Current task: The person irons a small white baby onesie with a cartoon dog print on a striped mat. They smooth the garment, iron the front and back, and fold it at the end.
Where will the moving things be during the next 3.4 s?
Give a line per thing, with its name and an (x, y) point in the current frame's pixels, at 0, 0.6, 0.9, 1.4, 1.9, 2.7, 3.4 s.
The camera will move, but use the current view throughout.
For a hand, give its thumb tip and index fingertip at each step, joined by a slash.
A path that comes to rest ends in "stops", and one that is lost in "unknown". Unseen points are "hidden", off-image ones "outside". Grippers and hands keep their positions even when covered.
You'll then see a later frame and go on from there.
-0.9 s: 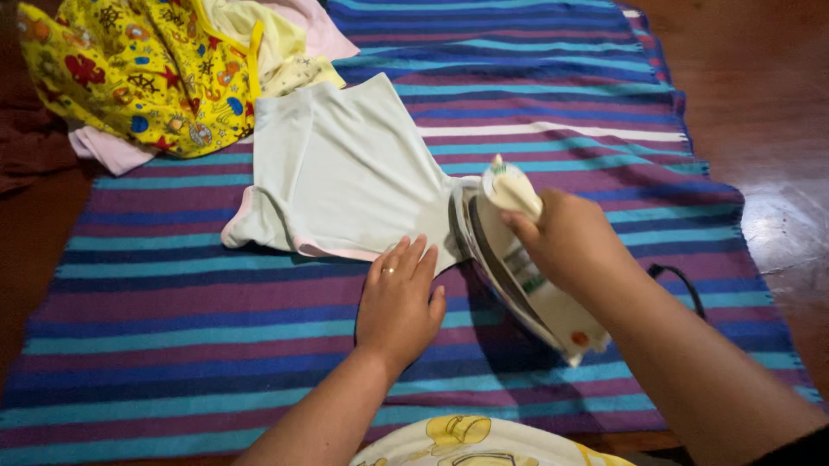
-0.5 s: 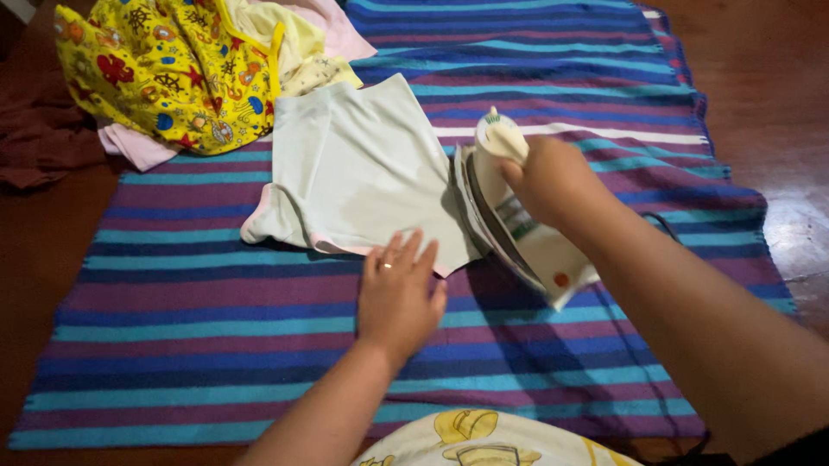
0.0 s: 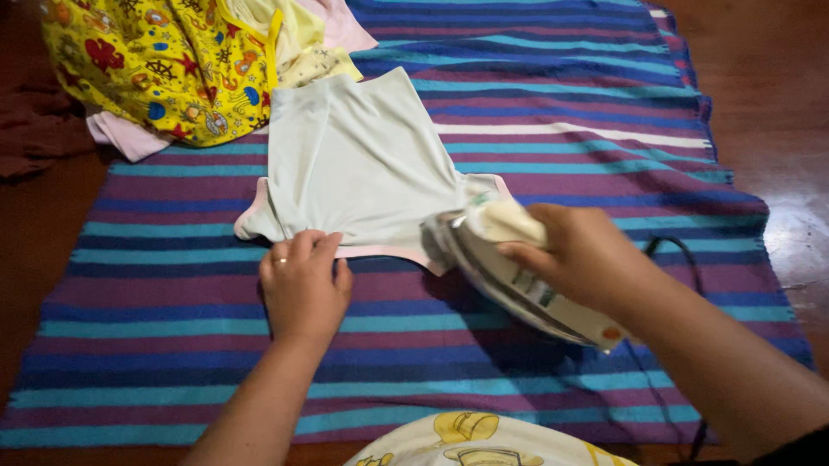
cream clothes iron: (531, 278) (491, 242) (545, 267) (534, 219) (632, 115) (703, 134) (642, 174)
left hand: (342, 262)/(338, 237) (310, 278)/(310, 265) (385, 290)/(391, 261) (423, 287)/(429, 249) (419, 287)/(425, 251) (415, 288)/(422, 251) (265, 257)/(271, 232)
right hand: (499, 251)/(523, 217) (448, 208)/(471, 189) (517, 224)/(555, 221) (515, 166)/(552, 163) (637, 77)/(661, 78) (677, 194)/(694, 188) (474, 216)/(472, 202)

